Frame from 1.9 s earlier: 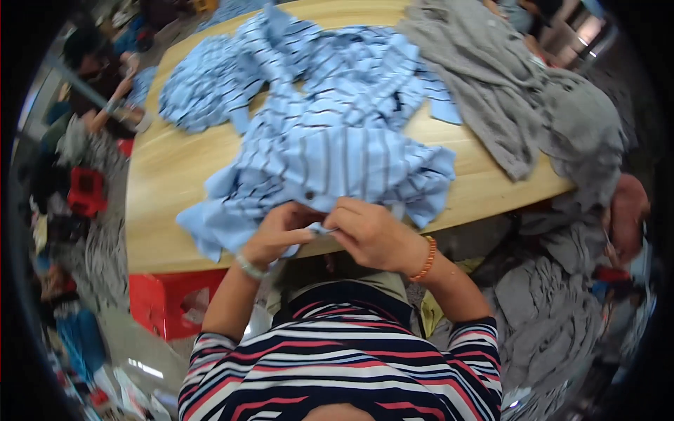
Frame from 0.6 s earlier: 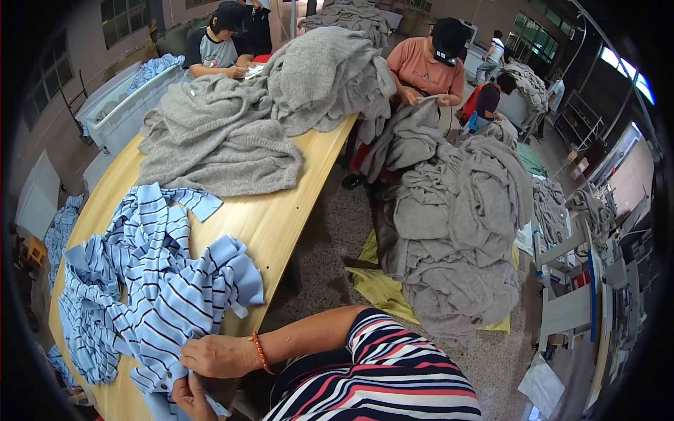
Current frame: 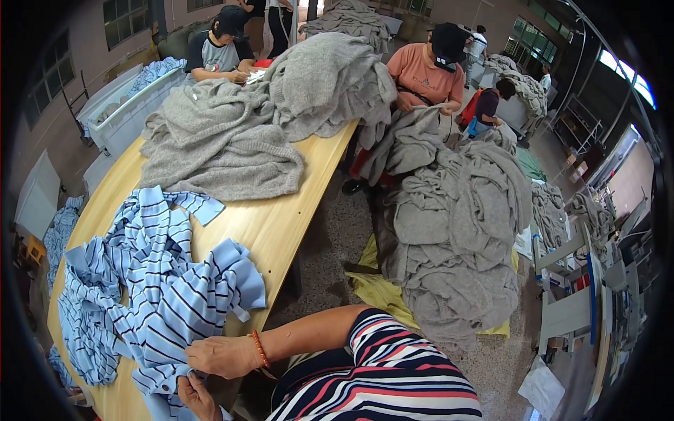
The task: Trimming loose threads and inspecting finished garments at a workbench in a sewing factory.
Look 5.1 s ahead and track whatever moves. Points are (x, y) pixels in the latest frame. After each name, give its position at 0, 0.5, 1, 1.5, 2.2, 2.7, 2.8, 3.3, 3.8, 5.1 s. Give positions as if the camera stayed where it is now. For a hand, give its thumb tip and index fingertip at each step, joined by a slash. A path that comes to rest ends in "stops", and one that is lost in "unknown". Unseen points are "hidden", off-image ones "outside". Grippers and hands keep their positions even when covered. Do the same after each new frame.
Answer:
light blue striped buttoned shirt: (186, 314) (186, 311) (187, 322) (179, 343) (173, 356) (185, 336) (184, 332) (189, 314) (186, 318) (190, 320)
left hand: (191, 373)/(196, 383) (189, 371)/(195, 377) (194, 373)/(198, 387) (199, 367)/(207, 377) (208, 396)/(206, 390) (224, 387)/(211, 377) (219, 390)/(212, 386) (186, 387)/(192, 386) (186, 393)/(205, 400) (199, 387)/(198, 384)
right hand: (210, 370)/(205, 365) (204, 365)/(204, 362) (206, 369)/(207, 367) (207, 360)/(204, 360) (206, 383)/(192, 382) (228, 384)/(226, 380) (225, 393)/(217, 388) (214, 395)/(211, 391) (206, 394)/(204, 387) (201, 379)/(203, 370)

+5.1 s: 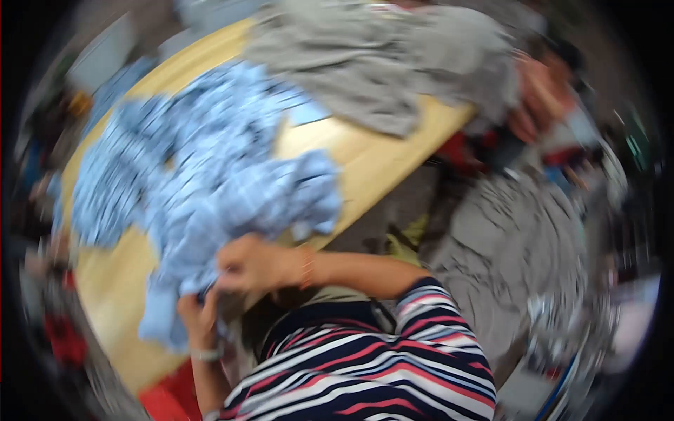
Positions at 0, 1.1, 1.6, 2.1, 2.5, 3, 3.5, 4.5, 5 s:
light blue striped buttoned shirt: (237, 216) (211, 248) (215, 238) (221, 230) (227, 220) (223, 217) (231, 213) (210, 246) (205, 259)
left hand: (210, 291)/(210, 286) (236, 309)/(230, 289) (220, 296)/(214, 291) (209, 300)/(212, 294) (222, 303)/(218, 293) (238, 307)/(225, 295) (214, 298)/(216, 301) (217, 316)/(218, 312) (222, 315)/(218, 305)
right hand: (222, 286)/(228, 276) (242, 304)/(236, 302) (238, 312)/(232, 307) (227, 307)/(217, 301) (231, 296)/(227, 291) (232, 289)/(230, 283) (232, 294)/(227, 289) (224, 285)/(217, 280) (224, 296)/(220, 297)

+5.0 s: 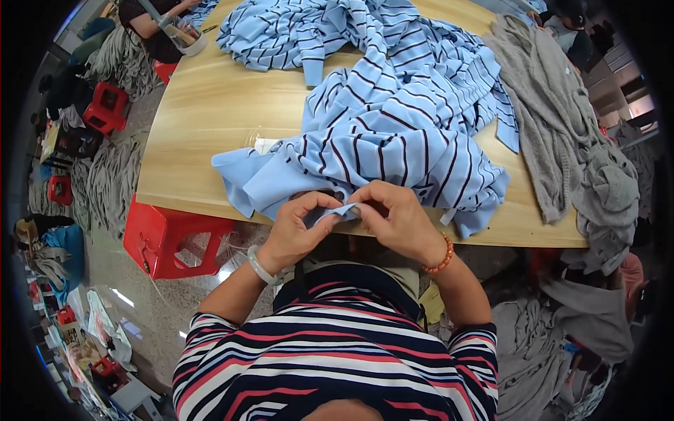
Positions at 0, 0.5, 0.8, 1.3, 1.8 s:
left hand: (335, 219)/(338, 208) (336, 221)/(335, 213) (331, 223)/(338, 209) (307, 211)/(306, 186) (313, 210)/(305, 178)
right hand: (359, 208)/(354, 205) (350, 221)/(350, 214) (355, 224)/(350, 216) (345, 231)/(340, 224) (338, 229)/(335, 221)

